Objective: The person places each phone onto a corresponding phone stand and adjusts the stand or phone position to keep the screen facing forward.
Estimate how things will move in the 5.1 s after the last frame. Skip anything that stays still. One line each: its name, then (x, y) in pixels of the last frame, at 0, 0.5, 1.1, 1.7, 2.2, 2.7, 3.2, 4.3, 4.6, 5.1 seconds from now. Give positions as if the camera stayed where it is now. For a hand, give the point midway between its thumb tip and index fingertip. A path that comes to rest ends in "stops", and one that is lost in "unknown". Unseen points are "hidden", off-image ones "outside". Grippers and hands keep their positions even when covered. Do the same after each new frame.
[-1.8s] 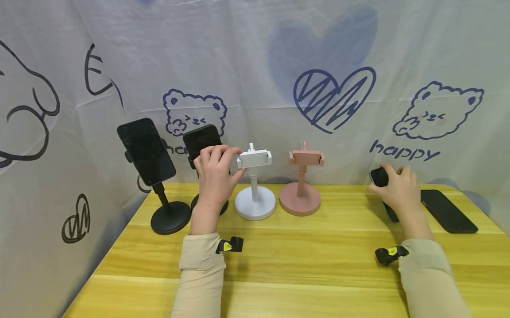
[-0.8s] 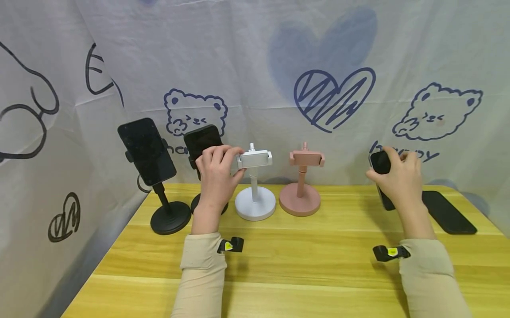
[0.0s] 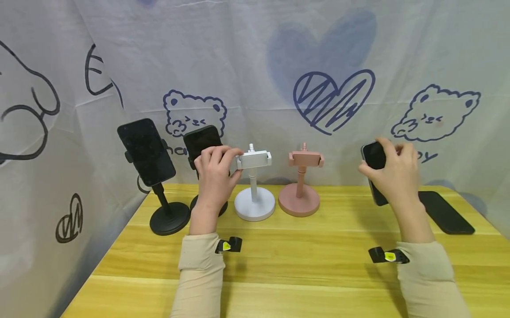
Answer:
phone with light blue edge: (378, 172) (370, 171) (353, 173) (340, 176) (328, 178) (313, 176) (300, 174) (284, 171) (280, 168) (270, 166)
right hand: (363, 152) (355, 150) (338, 154) (324, 160) (313, 162) (298, 160) (286, 158) (270, 152) (268, 150) (260, 148)

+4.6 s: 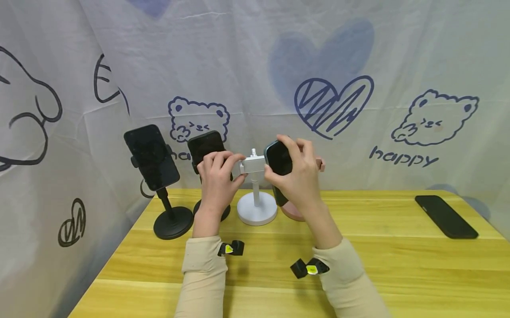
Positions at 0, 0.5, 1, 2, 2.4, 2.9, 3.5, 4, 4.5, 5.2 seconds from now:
phone with light blue edge: (281, 171) (272, 169) (266, 170) (260, 169) (261, 168) (264, 167) stops
right hand: (270, 153) (262, 151) (257, 152) (251, 152) (253, 152) (254, 149) (258, 148) (255, 150) (257, 147) (257, 145)

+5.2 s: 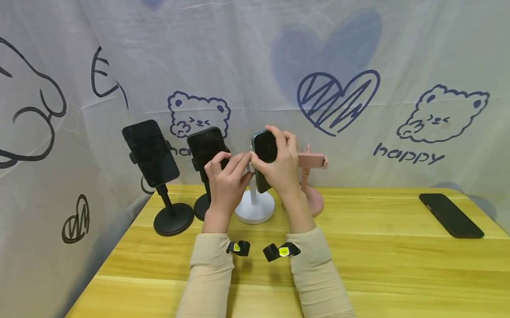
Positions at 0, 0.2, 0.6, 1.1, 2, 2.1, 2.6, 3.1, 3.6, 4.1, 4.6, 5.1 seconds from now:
phone with light blue edge: (266, 161) (266, 161) (266, 162) (266, 161) (267, 162) (267, 162) (267, 161) (268, 161) (266, 159) (264, 160) (258, 160) (255, 159)
left hand: (250, 161) (250, 161) (250, 161) (250, 160) (251, 162) (251, 161) (250, 160) (251, 160) (251, 161) (247, 161) (241, 160) (238, 159)
right hand: (258, 141) (258, 141) (258, 142) (257, 142) (258, 142) (258, 142) (258, 142) (260, 142) (258, 141) (255, 141) (250, 141) (247, 140)

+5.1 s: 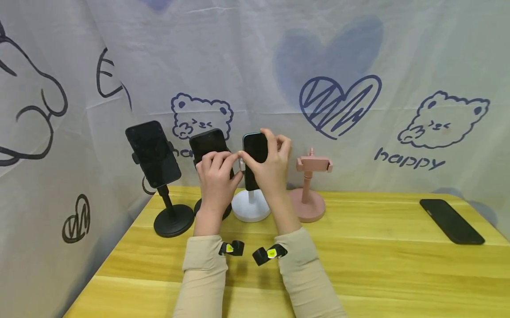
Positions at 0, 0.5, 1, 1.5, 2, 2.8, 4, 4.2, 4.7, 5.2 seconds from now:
left hand: (239, 161) (238, 162) (238, 164) (236, 157) (242, 155) (262, 159) (291, 174) (296, 175) (306, 168) (303, 164)
right hand: (250, 142) (248, 142) (254, 147) (264, 153) (282, 163) (313, 178) (360, 186) (368, 187) (391, 186) (408, 185)

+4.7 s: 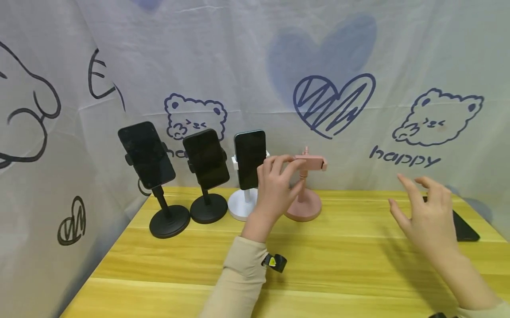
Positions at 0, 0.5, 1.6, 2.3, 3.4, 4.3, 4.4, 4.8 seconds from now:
black phone: (457, 223) (457, 223) (457, 223) (457, 223) (457, 223) (444, 219) (444, 218) (441, 217)
right hand: (387, 187) (404, 186) (433, 189) (433, 190) (430, 190) (425, 197) (424, 197) (417, 196)

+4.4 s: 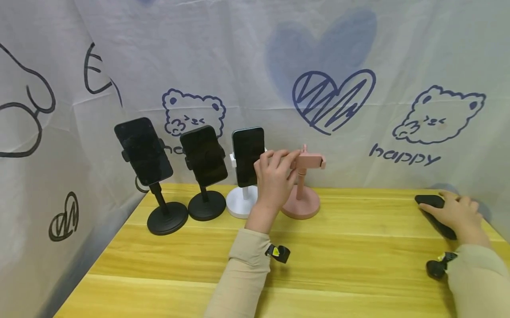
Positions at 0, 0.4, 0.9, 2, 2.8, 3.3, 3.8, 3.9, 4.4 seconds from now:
right hand: (423, 195) (416, 195) (415, 196) (414, 199) (416, 198) (416, 191) stops

